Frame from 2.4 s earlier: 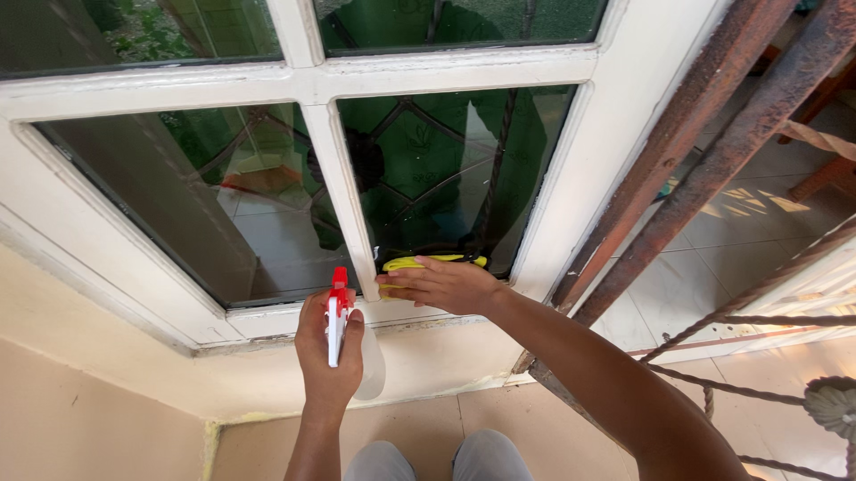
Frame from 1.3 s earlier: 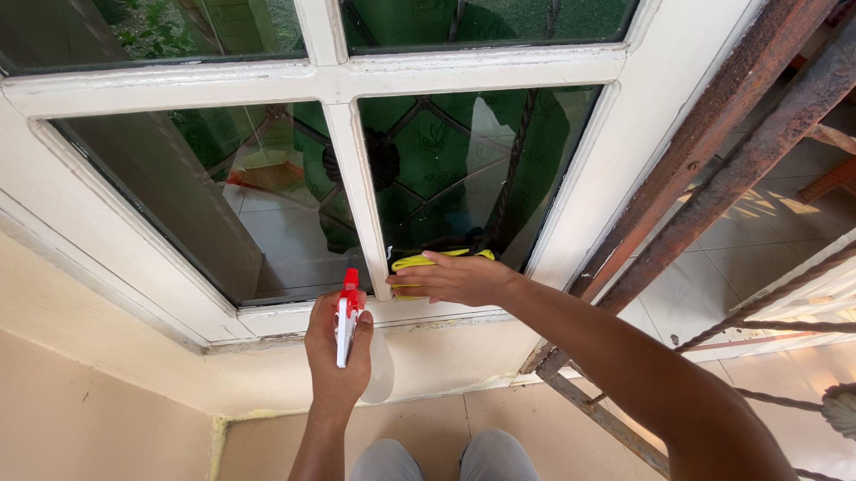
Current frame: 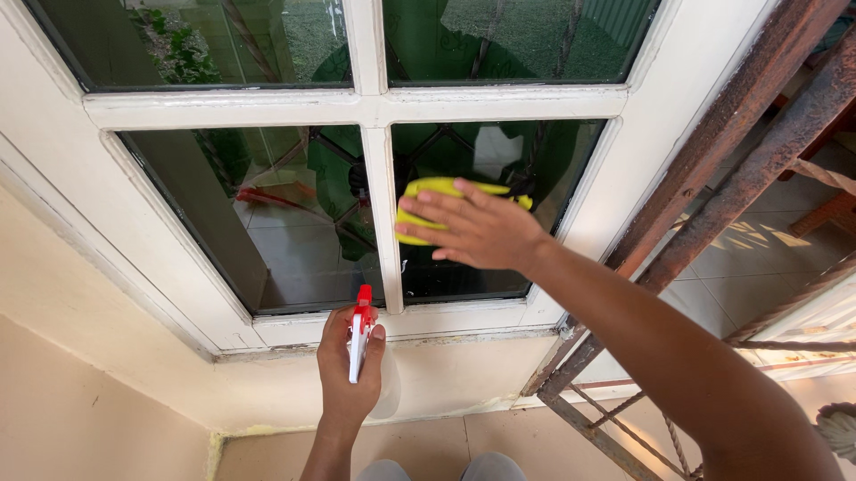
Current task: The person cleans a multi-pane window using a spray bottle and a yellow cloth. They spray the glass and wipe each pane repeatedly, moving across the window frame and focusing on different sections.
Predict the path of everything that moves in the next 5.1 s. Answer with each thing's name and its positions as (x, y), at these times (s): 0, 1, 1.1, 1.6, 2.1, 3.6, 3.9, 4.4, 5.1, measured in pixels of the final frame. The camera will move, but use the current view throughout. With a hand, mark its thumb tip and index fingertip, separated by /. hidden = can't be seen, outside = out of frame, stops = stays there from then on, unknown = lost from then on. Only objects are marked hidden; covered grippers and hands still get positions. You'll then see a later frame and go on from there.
spray bottle with red and white trigger head: (361, 342) (376, 347) (375, 346) (378, 343) (391, 338) (379, 341) (378, 347) (379, 351) (389, 351)
yellow cloth with black trim: (448, 210) (447, 221) (454, 194) (491, 161) (542, 157) (502, 273) (499, 282) (504, 277) (551, 169)
left hand: (379, 328)/(373, 314) (391, 335)/(386, 320) (391, 333)/(386, 318) (397, 326)/(392, 315) (410, 322)/(404, 308) (397, 327)/(390, 314) (397, 330)/(388, 318) (398, 334)/(391, 321) (407, 335)/(400, 321)
right hand: (429, 260)/(394, 227) (437, 256)/(396, 235) (434, 232)/(397, 208) (457, 187)/(453, 142) (507, 171)/(544, 126) (486, 269)/(529, 267) (503, 271)/(535, 287) (504, 259)/(536, 286) (507, 167)/(571, 132)

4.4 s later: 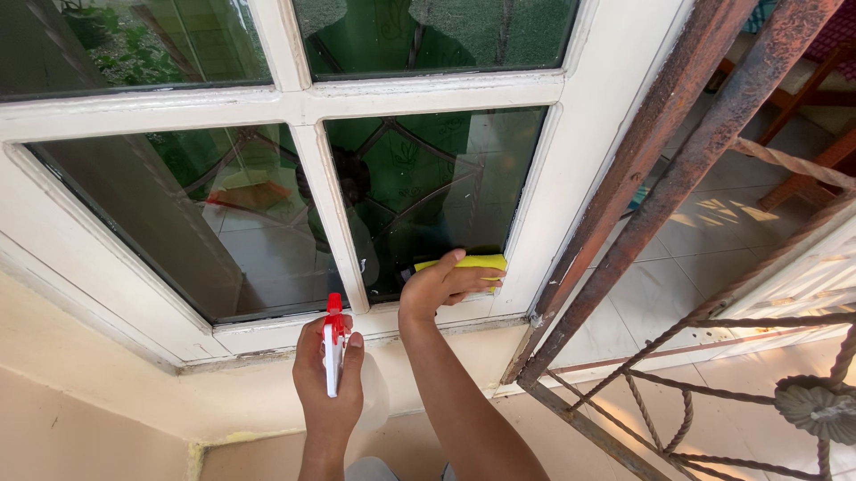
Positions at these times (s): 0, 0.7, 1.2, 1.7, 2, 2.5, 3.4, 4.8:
spray bottle with red and white trigger head: (336, 354) (344, 353) (362, 348) (357, 348) (361, 356) (359, 358) (329, 364) (347, 369)
yellow cloth with black trim: (468, 269) (497, 157) (493, 162) (502, 149) (492, 182) (483, 222) (391, 195) (419, 160)
left hand: (355, 336)/(348, 323) (363, 336)/(355, 322) (384, 332)/(375, 315) (379, 331)/(370, 316) (382, 339)/(375, 322) (380, 342)/(371, 327) (349, 346)/(341, 332) (369, 352)/(358, 335)
right hand: (466, 250)/(502, 275) (452, 157)/(514, 117) (454, 184)/(494, 136) (460, 162)/(507, 112) (455, 197)/(496, 152) (450, 232)/(493, 200) (360, 220)/(360, 173) (401, 200)/(365, 162)

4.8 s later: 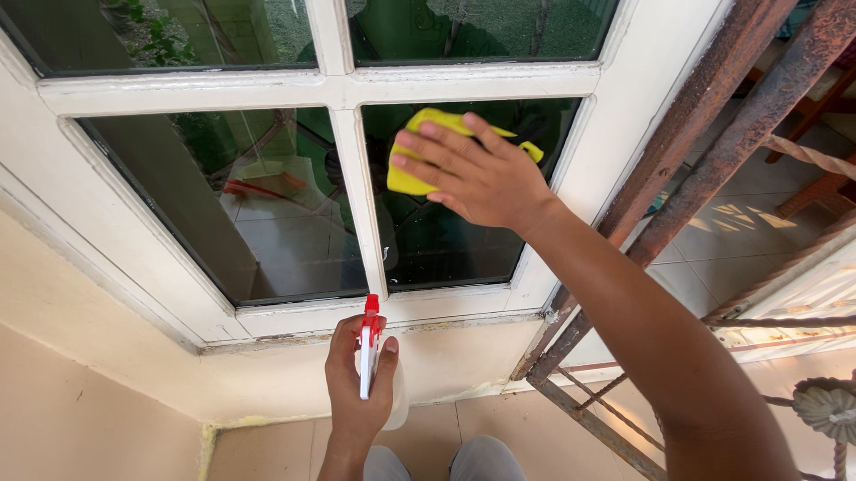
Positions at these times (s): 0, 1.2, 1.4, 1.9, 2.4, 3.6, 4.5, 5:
spray bottle with red and white trigger head: (369, 355) (392, 349) (392, 350) (390, 351) (381, 349) (374, 360) stops
yellow cloth with black trim: (448, 152) (505, 232) (499, 248) (508, 215) (523, 149) (425, 256) (472, 271) (438, 268)
left hand: (392, 340)/(381, 323) (412, 336)/(402, 320) (411, 335)/(402, 320) (407, 340)/(399, 322) (402, 334)/(391, 318) (394, 345)/(384, 329) stops
right hand: (428, 191)/(396, 152) (478, 243)/(512, 213) (475, 260)/(505, 233) (480, 225)/(518, 194) (482, 154)/(533, 113) (407, 282)/(384, 266) (465, 317)/(434, 292) (430, 296)/(398, 287)

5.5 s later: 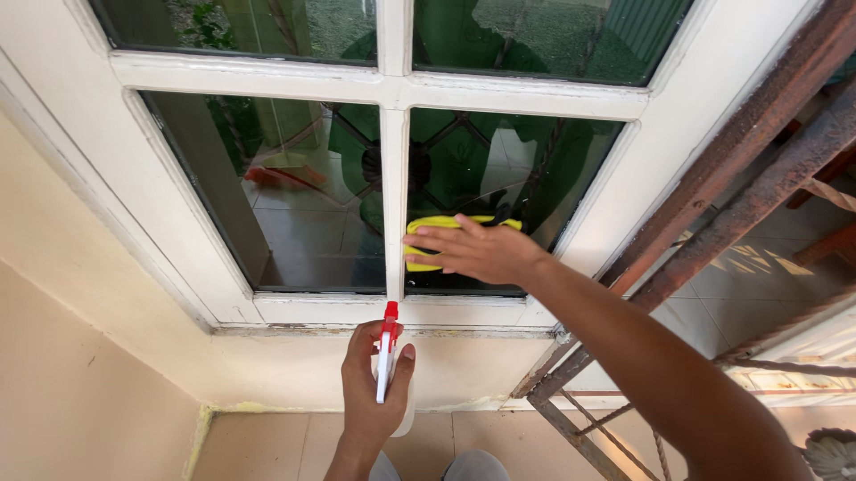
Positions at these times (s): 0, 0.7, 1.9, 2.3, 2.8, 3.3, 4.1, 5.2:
spray bottle with red and white trigger head: (387, 361) (380, 356) (397, 344) (401, 345) (410, 339) (405, 338) (406, 341) (402, 349)
yellow cloth with black trim: (452, 238) (493, 143) (543, 209) (515, 267) (515, 274) (511, 273) (535, 221) (521, 234)
left hand: (408, 347)/(398, 330) (401, 342)/(389, 326) (417, 332)/(406, 314) (420, 332)/(408, 314) (428, 328)/(416, 309) (425, 328)/(413, 308) (426, 330)/(413, 310) (424, 337)/(412, 318)
right hand: (440, 270)/(405, 256) (463, 183)/(437, 148) (508, 224)/(546, 190) (483, 278)/(516, 257) (477, 284)/(514, 265) (473, 282)/(512, 264) (492, 235)/(537, 206) (483, 248)/(522, 217)

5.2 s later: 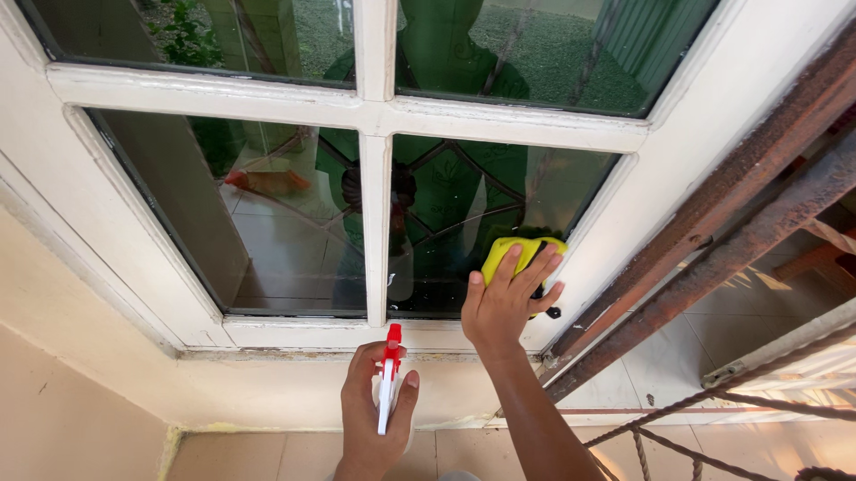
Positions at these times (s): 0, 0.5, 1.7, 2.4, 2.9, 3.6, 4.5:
spray bottle with red and white trigger head: (388, 386) (383, 381) (289, 384) (196, 378) (171, 370) (140, 373) (145, 369)
yellow cloth with black trim: (519, 262) (527, 256) (413, 260) (277, 174) (266, 207) (246, 206) (220, 241)
left hand: (412, 373)/(400, 352) (404, 371)/(391, 345) (311, 369)/(295, 345) (224, 359)/(200, 335) (201, 350)/(180, 327) (169, 352)/(150, 332) (171, 349)/(156, 329)
right hand: (478, 274)/(520, 245) (484, 269)/(529, 240) (402, 276)/(384, 262) (254, 188)/(212, 155) (251, 234)/(200, 194) (233, 232)/(185, 192) (203, 263)/(149, 234)

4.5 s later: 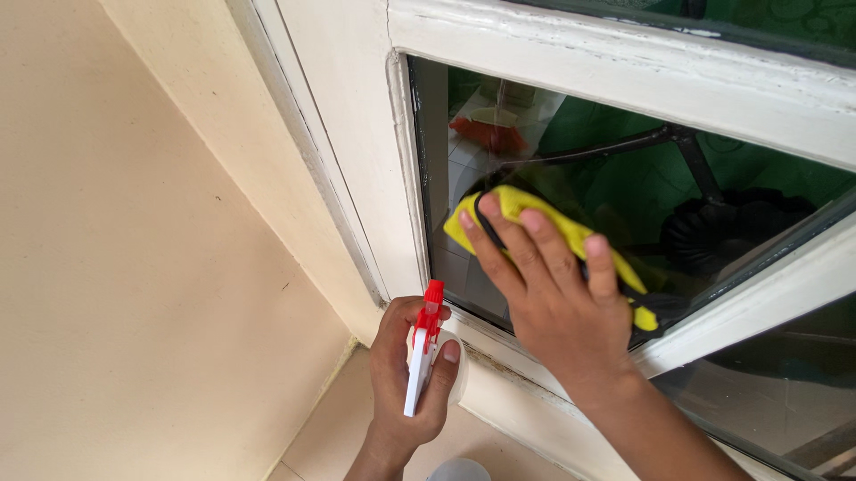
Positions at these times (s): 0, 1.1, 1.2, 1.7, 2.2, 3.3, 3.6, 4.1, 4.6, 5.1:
spray bottle with red and white trigger head: (423, 354) (423, 352) (421, 353) (417, 358) (397, 362) (392, 374) (388, 377) (411, 398) (420, 400) (385, 387)
yellow cloth with black trim: (542, 247) (513, 258) (522, 251) (544, 145) (500, 245) (499, 278) (508, 207) (565, 149) (624, 176) (529, 142)
left hand: (450, 344)/(440, 314) (448, 342)/(441, 312) (450, 339)/(443, 314) (444, 345)/(436, 315) (419, 351)/(414, 324) (417, 361)/(406, 334) (414, 362)/(402, 337) (441, 387)/(429, 359) (452, 388)/(443, 363) (415, 372)/(406, 346)
right hand: (510, 263)/(474, 213) (487, 296)/(446, 248) (491, 288)/(446, 237) (508, 177)/(428, 112) (470, 271)/(420, 228) (496, 304)/(442, 277) (489, 236)/(419, 202) (516, 204)/(456, 142) (578, 229)/(511, 163) (478, 187)/(418, 122)

